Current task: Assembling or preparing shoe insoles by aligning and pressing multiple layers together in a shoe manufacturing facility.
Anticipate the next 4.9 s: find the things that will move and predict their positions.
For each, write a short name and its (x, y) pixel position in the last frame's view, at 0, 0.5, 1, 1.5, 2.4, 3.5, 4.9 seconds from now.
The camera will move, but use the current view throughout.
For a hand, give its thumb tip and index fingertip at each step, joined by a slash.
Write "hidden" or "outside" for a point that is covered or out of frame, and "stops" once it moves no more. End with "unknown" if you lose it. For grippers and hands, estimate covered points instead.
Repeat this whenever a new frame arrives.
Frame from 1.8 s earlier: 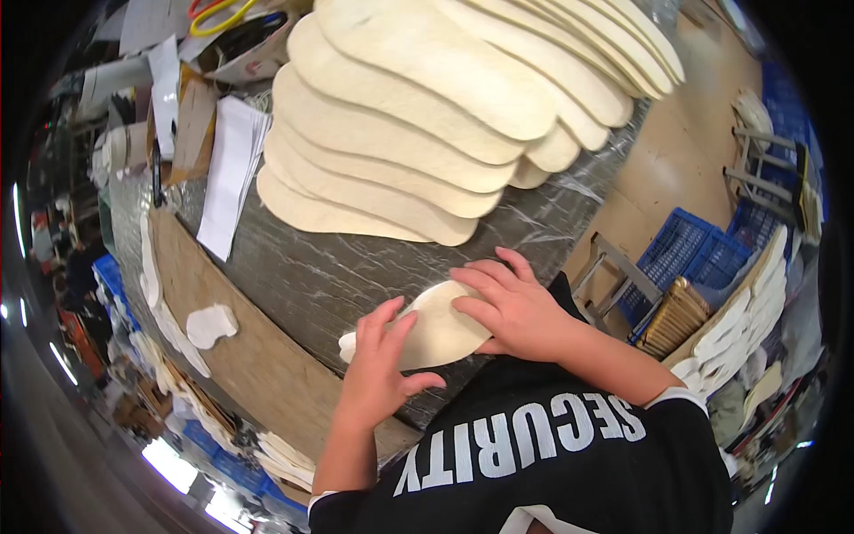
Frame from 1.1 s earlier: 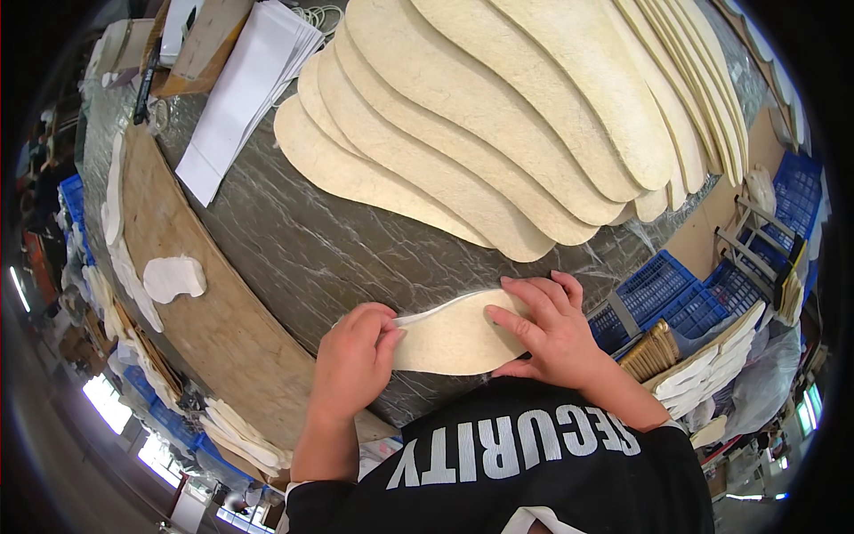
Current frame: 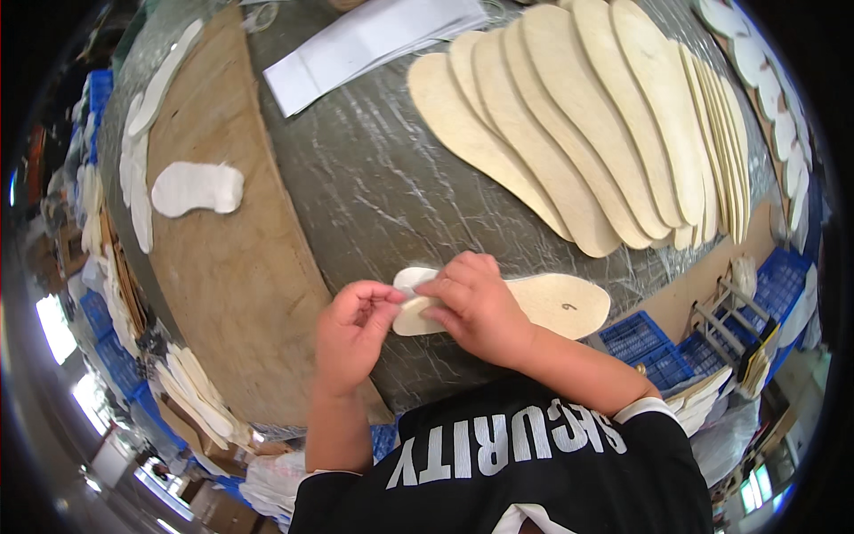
cream insole with white fabric lining: (514, 303) (491, 307) (492, 307) (490, 311) (486, 322) (492, 342) (494, 290)
left hand: (392, 303)/(389, 290) (406, 285)/(408, 286) (415, 292)/(420, 290) (418, 299)/(425, 296) (414, 296)/(416, 293) (434, 330)/(428, 320) (405, 277)/(427, 283)
right hand: (429, 319)/(422, 293) (458, 286)/(460, 277) (461, 280)/(463, 272) (460, 282)/(462, 274) (457, 282)/(461, 275) (464, 349)/(459, 301) (467, 260)/(469, 238)

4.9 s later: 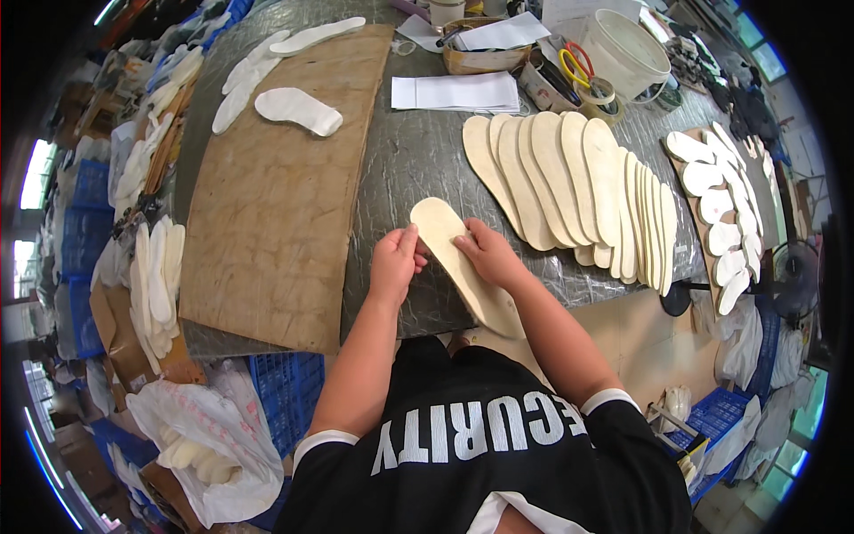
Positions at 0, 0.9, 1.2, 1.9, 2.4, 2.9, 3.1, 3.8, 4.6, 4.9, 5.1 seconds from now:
cream insole with white fabric lining: (464, 267) (478, 347) (481, 351) (427, 285) (443, 291) (129, 263) (120, 274) (140, 276) stops
left hand: (413, 227)/(423, 242) (424, 327)/(428, 302) (421, 326)/(423, 310) (425, 310)/(411, 262) (425, 301)/(407, 274) (128, 306)/(121, 306) (135, 308)/(128, 305) (177, 301)/(170, 281) (182, 296)/(176, 284) (265, 185)/(262, 175) (340, 151)/(339, 141)
right hand: (455, 238)/(459, 233) (411, 322)/(413, 334) (416, 330)/(411, 347) (425, 329)/(425, 271) (468, 281)/(466, 254) (481, 242)/(473, 241) (459, 246)/(456, 244) (460, 276)/(456, 261) (459, 279)/(455, 263) (447, 278)/(445, 265) (443, 274)/(442, 261)

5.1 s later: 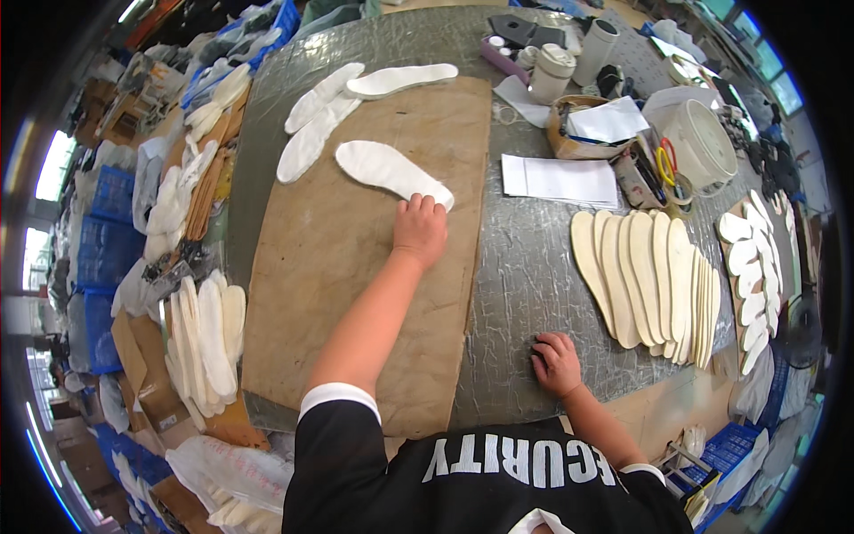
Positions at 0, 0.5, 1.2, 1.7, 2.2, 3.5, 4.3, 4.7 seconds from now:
white fabric insole liner: (394, 172) (554, 332) (603, 361) stops
cream insole marked 6: (679, 278) (679, 278) (681, 270) (701, 272) (564, 261) (497, 336) (488, 365) (519, 399)
left hand: (438, 227)/(438, 216) (501, 403)/(500, 403) (444, 418)/(454, 402) (432, 421)/(455, 405) (407, 431)/(432, 413) (469, 318)/(513, 305) (444, 367)/(498, 342) (482, 393)/(536, 383)
right hand: (534, 360)/(535, 348) (583, 340)/(582, 332) (684, 313)/(684, 312) (689, 300)/(685, 282) (605, 281)/(590, 264) (512, 425)/(512, 417) (549, 376)/(539, 362) (546, 356)/(535, 358)

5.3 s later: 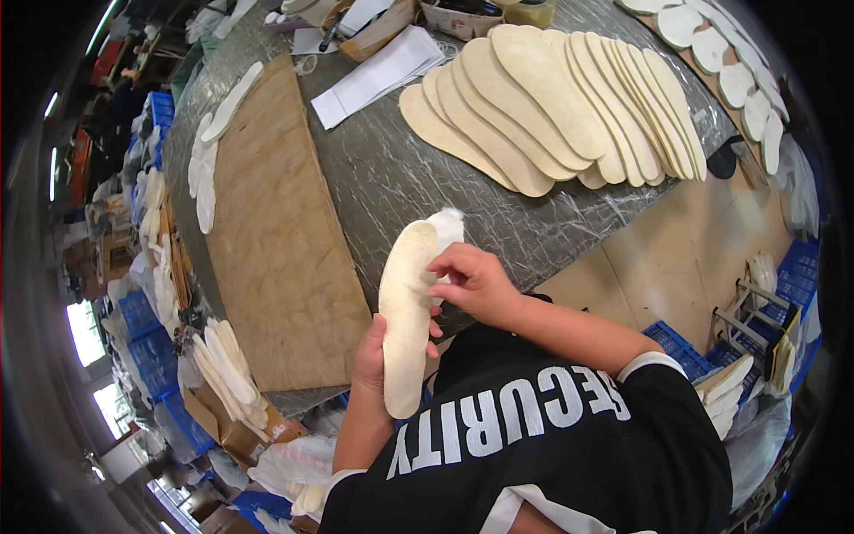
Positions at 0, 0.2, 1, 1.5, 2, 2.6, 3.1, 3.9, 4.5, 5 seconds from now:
white fabric insole liner: (447, 230) (447, 230) (447, 230) (447, 230) (447, 230) (447, 230) (447, 230) (479, 241) (482, 240) (473, 190)
cream insole marked 6: (406, 315) (416, 318) (423, 277) (422, 272) (422, 273) (420, 270) (419, 271) (424, 272) (426, 273) (450, 267)
left hand: (369, 314)/(421, 298) (375, 309)/(434, 302) (420, 326)/(393, 281) (423, 317)/(393, 272) (423, 317)/(396, 273) (418, 312)/(394, 270) (420, 315)/(395, 268) (433, 320)/(401, 269) (442, 316)/(407, 268) (449, 316)/(428, 267)
right hand: (434, 287)/(434, 276) (436, 276)/(441, 274) (489, 259)/(470, 231) (478, 257)/(458, 236) (478, 259)/(454, 237) (471, 258)/(456, 241) (469, 277)/(459, 264) (469, 279)/(455, 264) (470, 278)/(455, 264) (496, 275)/(499, 234)

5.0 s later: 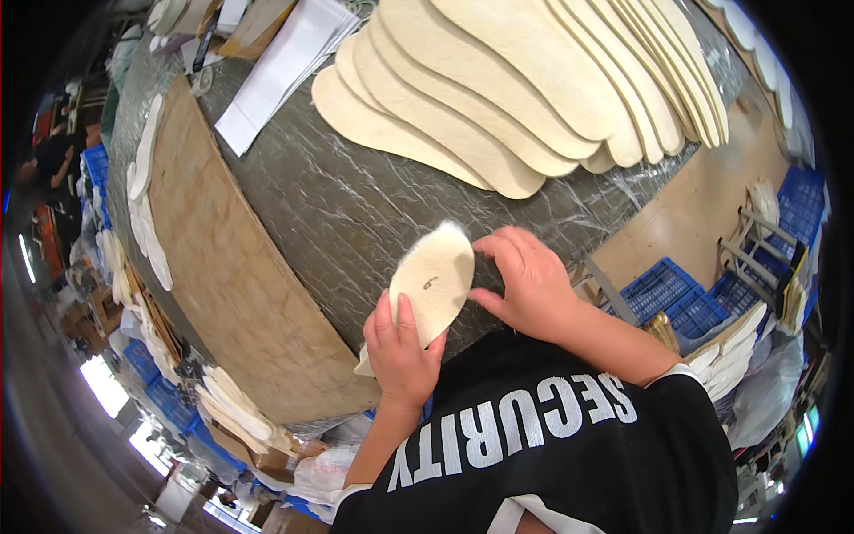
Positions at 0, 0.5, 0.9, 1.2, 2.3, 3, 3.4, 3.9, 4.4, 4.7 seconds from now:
white fabric insole liner: (430, 240) (371, 307) (380, 295) (375, 291) (396, 275) (339, 303) (335, 317) (321, 324) stops
cream insole marked 6: (427, 291) (439, 311) (436, 312) (433, 311) (437, 303) (448, 280) (426, 296) (430, 289) stops
left hand: (438, 334)/(400, 295) (455, 342)/(445, 309) (446, 334)/(449, 312) (439, 330)/(442, 313) (420, 300)/(410, 289) (352, 309)/(355, 299) (373, 302)/(377, 300) (371, 310)/(376, 309) stops
right hand: (483, 294)/(479, 247) (447, 255)/(452, 250) (457, 278)/(464, 275) (455, 281)/(461, 281) (459, 278)/(444, 260) (395, 312)/(378, 297) (394, 304)/(396, 298) (392, 295)/(391, 286) (393, 292)/(394, 283) (397, 286)/(395, 278)

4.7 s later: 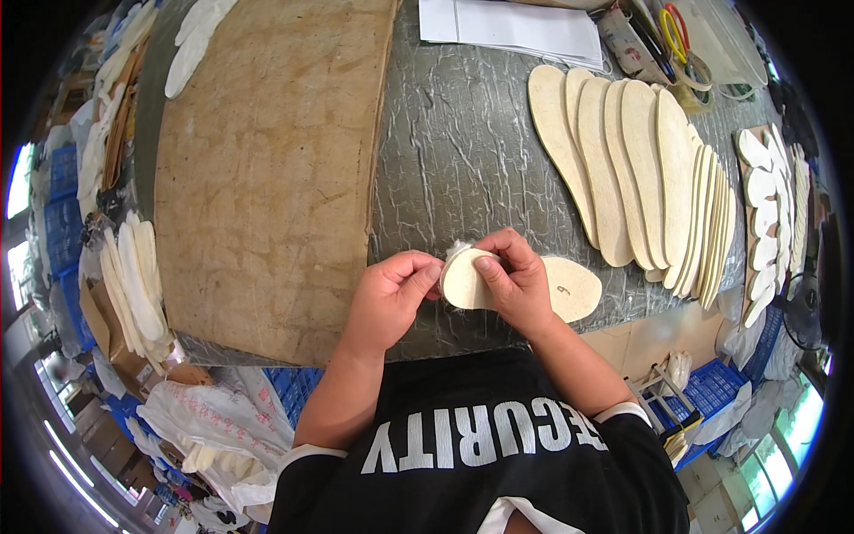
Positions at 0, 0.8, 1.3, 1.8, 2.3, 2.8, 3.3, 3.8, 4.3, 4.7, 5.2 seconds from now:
white fabric insole liner: (456, 248) (458, 268) (441, 278) (457, 289) (463, 286) (457, 292) (457, 295) (478, 293) (480, 301) (490, 301) (490, 342)
cream insole marked 6: (518, 283) (499, 288) (496, 294) (496, 300) (491, 297) (490, 300) (483, 303) (480, 312) (481, 316) (486, 319) (488, 307)
left hand: (435, 270)/(443, 276) (422, 308)/(416, 297) (432, 306)/(423, 274) (442, 314)/(433, 297) (437, 321)/(424, 305) (434, 323)/(426, 308) (460, 320)/(460, 270) (447, 324)/(444, 303) (451, 319)/(446, 311) (460, 321)/(467, 312) (450, 322)/(438, 235)
right hand: (471, 264)/(473, 256) (467, 290)/(478, 255) (455, 297)/(455, 277) (456, 313)/(462, 285) (474, 304)/(475, 265) (477, 311)/(480, 287) (469, 318)/(476, 296) (490, 317)/(499, 285) (498, 331)/(509, 314) (499, 332)/(514, 325) (501, 290)/(489, 288)

